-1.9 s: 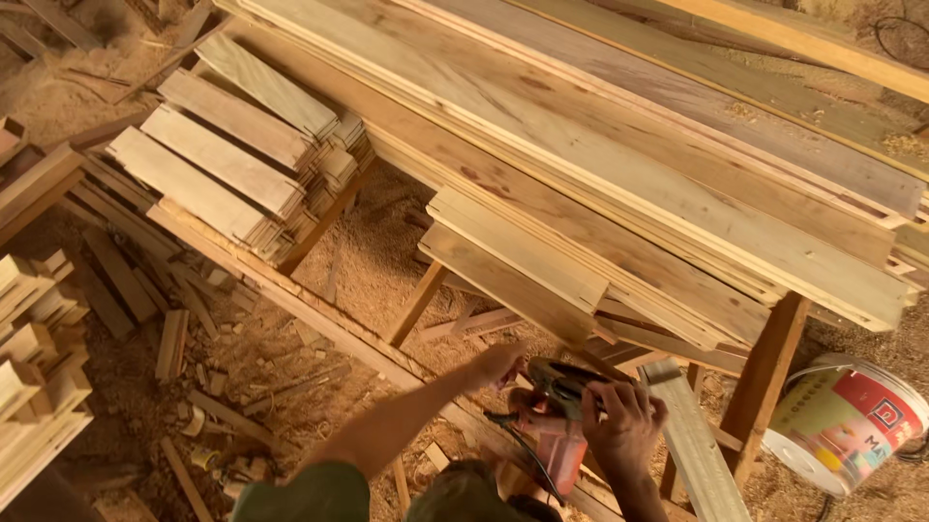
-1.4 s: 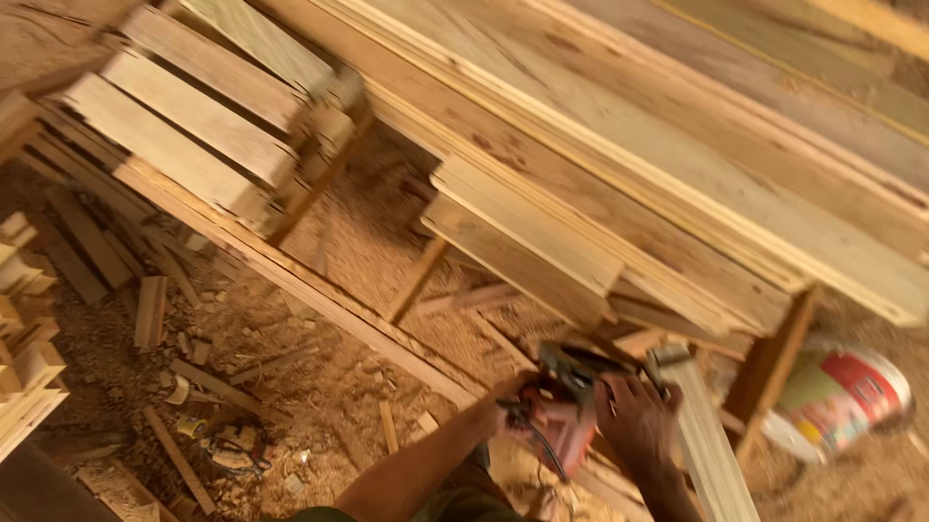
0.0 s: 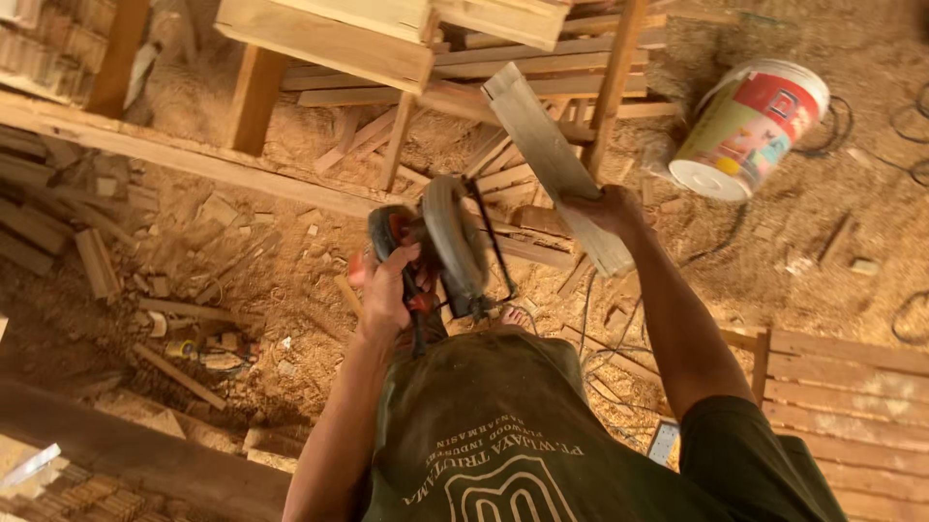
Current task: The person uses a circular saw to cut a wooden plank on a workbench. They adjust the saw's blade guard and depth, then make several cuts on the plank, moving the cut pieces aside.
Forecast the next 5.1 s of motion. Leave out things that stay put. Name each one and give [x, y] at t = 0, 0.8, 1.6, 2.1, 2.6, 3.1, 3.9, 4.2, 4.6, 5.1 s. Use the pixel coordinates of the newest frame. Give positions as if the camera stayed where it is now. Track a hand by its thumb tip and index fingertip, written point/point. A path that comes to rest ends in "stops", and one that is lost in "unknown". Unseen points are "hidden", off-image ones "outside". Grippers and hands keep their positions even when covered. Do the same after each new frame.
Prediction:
red and grey circular saw: [430, 254] [295, 313] [312, 239] [314, 229] [314, 226] [314, 220] [315, 215] [313, 211] [316, 205] [317, 203]
short pale wooden plank: [556, 167] [488, 206] [496, 205] stops
left hand: [416, 246]/[407, 244] [279, 332]/[269, 306] [302, 256]/[298, 247] [270, 219]/[299, 236] [268, 213]/[308, 216] [269, 206]/[308, 220] [270, 204]/[305, 216] [271, 199]/[302, 220] [272, 195]/[304, 217] [272, 191]/[309, 189]
right hand: [566, 202]/[597, 204] [486, 239]/[496, 200] [406, 225]/[415, 178] stops

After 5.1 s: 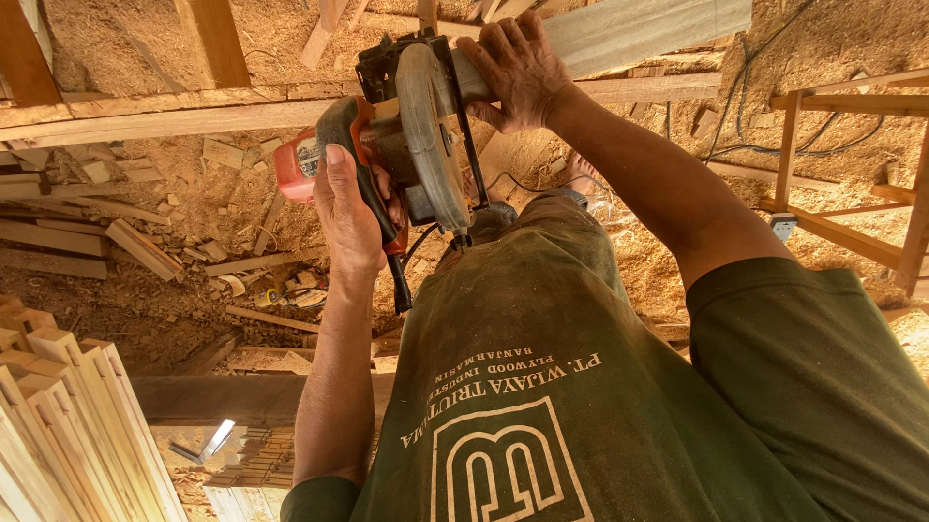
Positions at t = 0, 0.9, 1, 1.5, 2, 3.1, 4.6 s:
red and grey circular saw: [388, 141] [382, 119] [383, 117] [375, 103] [370, 88] [289, 160] [311, 243]
left hand: [331, 152]/[363, 123] [322, 129]/[367, 121] [319, 125]/[368, 129] [311, 110]/[355, 97] [305, 84]/[344, 61] [181, 189]/[224, 133] [249, 267]/[295, 249]
right hand: [470, 105]/[463, 40] [468, 105]/[463, 40] [467, 105]/[463, 40] [468, 109]/[463, 42] [468, 108]/[463, 41] [448, 114]/[427, 78] [536, 111]/[508, 24]

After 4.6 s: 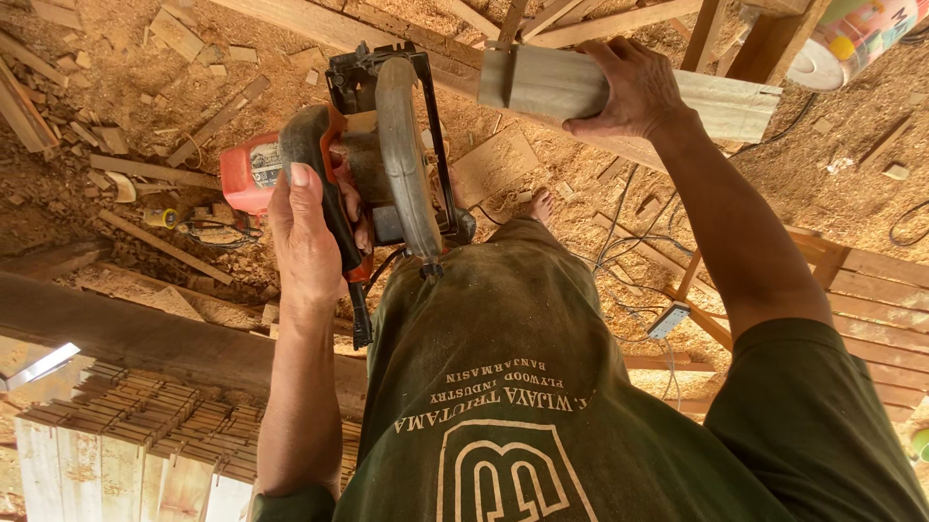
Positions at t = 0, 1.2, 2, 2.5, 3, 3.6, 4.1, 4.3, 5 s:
red and grey circular saw: [363, 167] [458, 140] [466, 124] [464, 116] [463, 116] [468, 105] [471, 102] [473, 100] [475, 94]
short pale wooden plank: [627, 94] [625, 126] stops
left hand: [291, 164]/[336, 167] [407, 132]/[424, 159] [415, 108]/[428, 140] [410, 99]/[422, 141] [413, 99]/[423, 131] [421, 88]/[423, 130] [423, 82]/[430, 119] [422, 80]/[430, 124] [429, 73]/[433, 111]
right hand: [571, 136]/[580, 49] [540, 116]/[573, 95] [542, 117]/[571, 95] [541, 114]/[570, 99] [518, 108]/[542, 90] [519, 105]/[544, 95] stops

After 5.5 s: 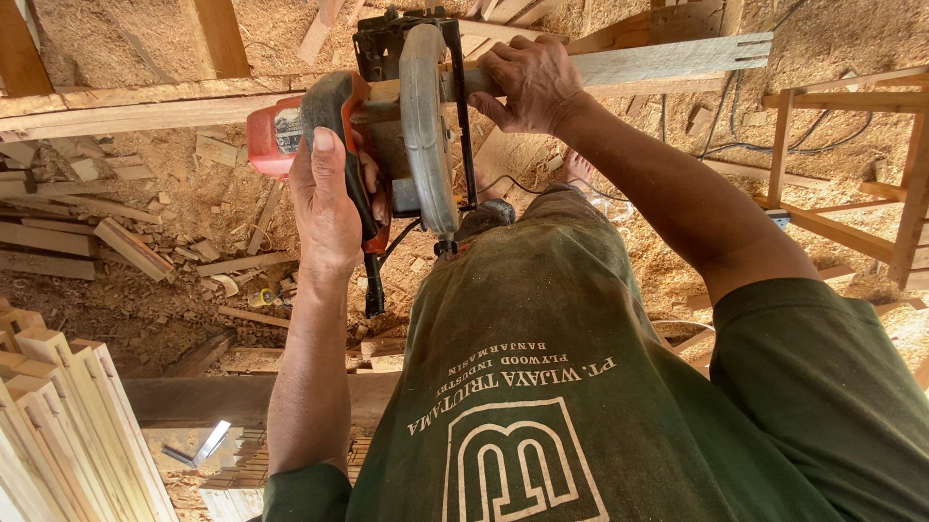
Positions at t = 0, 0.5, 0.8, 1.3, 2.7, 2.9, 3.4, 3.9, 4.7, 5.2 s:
red and grey circular saw: [379, 129] [378, 124] [377, 119] [362, 103] [284, 235] [289, 242] [297, 247] [302, 248] [308, 251] [309, 252]
short pale wooden plank: [594, 68] [594, 68] [594, 68] [594, 68] [582, 68] [534, 99] [521, 156] [535, 175] [552, 189] [550, 189]
left hand: [317, 138]/[358, 160] [314, 131]/[357, 155] [313, 122]/[356, 153] [286, 93]/[342, 111] [214, 264]/[250, 222] [221, 269]/[260, 230] [224, 277]/[256, 245] [228, 277]/[255, 243] [235, 277]/[261, 247] [237, 279]/[257, 242]
right hand: [471, 100]/[499, 79] [471, 99]/[499, 78] [471, 99]/[498, 78] [474, 97]/[501, 81] [515, 102]/[536, 58] [524, 119]/[541, 86] [521, 170]/[521, 136] [510, 160]/[520, 146] [527, 161]/[541, 167] [544, 177]/[532, 160]

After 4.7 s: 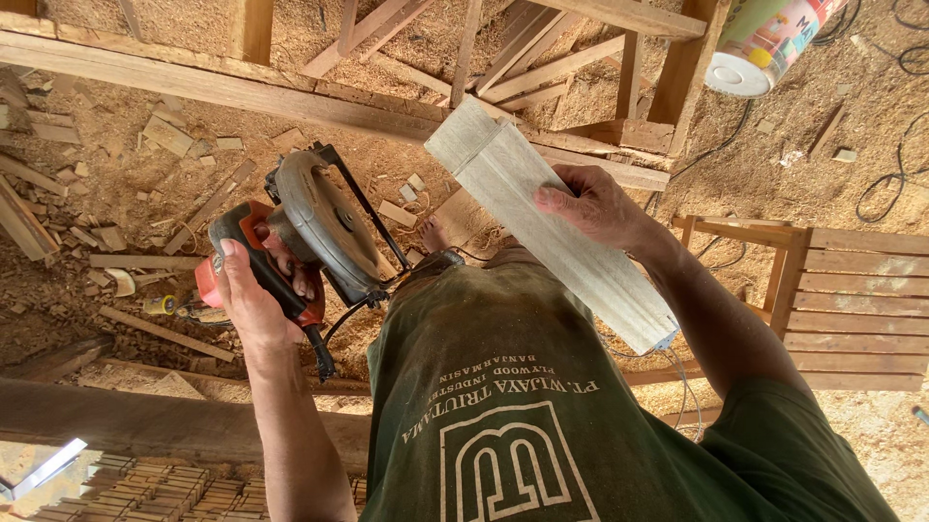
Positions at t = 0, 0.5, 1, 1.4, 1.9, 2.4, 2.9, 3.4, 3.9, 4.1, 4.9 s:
red and grey circular saw: [305, 235] [308, 236] [309, 233] [309, 234] [309, 233] [320, 232] [369, 200] [413, 164] [416, 155] stops
short pale wooden plank: [552, 226] [549, 226] [567, 237] [583, 238] [619, 133] [553, 121] [554, 123] [557, 125] stops
left hand: [224, 240]/[256, 220] [229, 242]/[255, 213] [232, 244]/[263, 221] [230, 246]/[263, 221] [232, 243]/[267, 227] [250, 236]/[281, 226] [319, 207]/[342, 188] [360, 162]/[384, 186] [367, 148]/[381, 176] [366, 147]/[380, 177] [366, 142]/[386, 170]
right hand: [540, 196]/[542, 208] [551, 212]/[534, 202] [582, 209]/[543, 203] [589, 190]/[541, 220] [665, 104]/[640, 87] [613, 124]/[588, 134] [472, 146]/[490, 90] [463, 151]/[476, 91] stops

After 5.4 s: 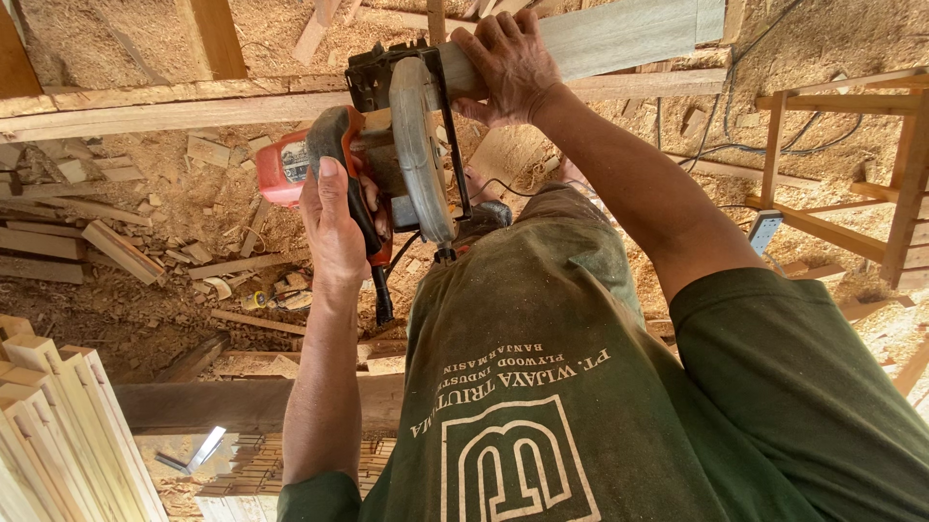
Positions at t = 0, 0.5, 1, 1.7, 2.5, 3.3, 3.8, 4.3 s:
red and grey circular saw: [380, 148] [379, 142] [376, 137] [373, 126] [367, 108] [356, 74] [341, 18] [259, 163]
left hand: [322, 162]/[359, 177] [319, 154]/[355, 177] [319, 148]/[353, 174] [312, 136]/[351, 146] [304, 111]/[344, 132] [291, 72]/[334, 99] outside/[307, 28] [169, 188]/[213, 141]
right hand: [458, 107]/[457, 36] [458, 106]/[457, 36] [457, 107]/[458, 38] [457, 106]/[457, 35] [456, 105]/[456, 34] [452, 106]/[456, 37] [455, 107]/[458, 33] [446, 133]/[425, 42]

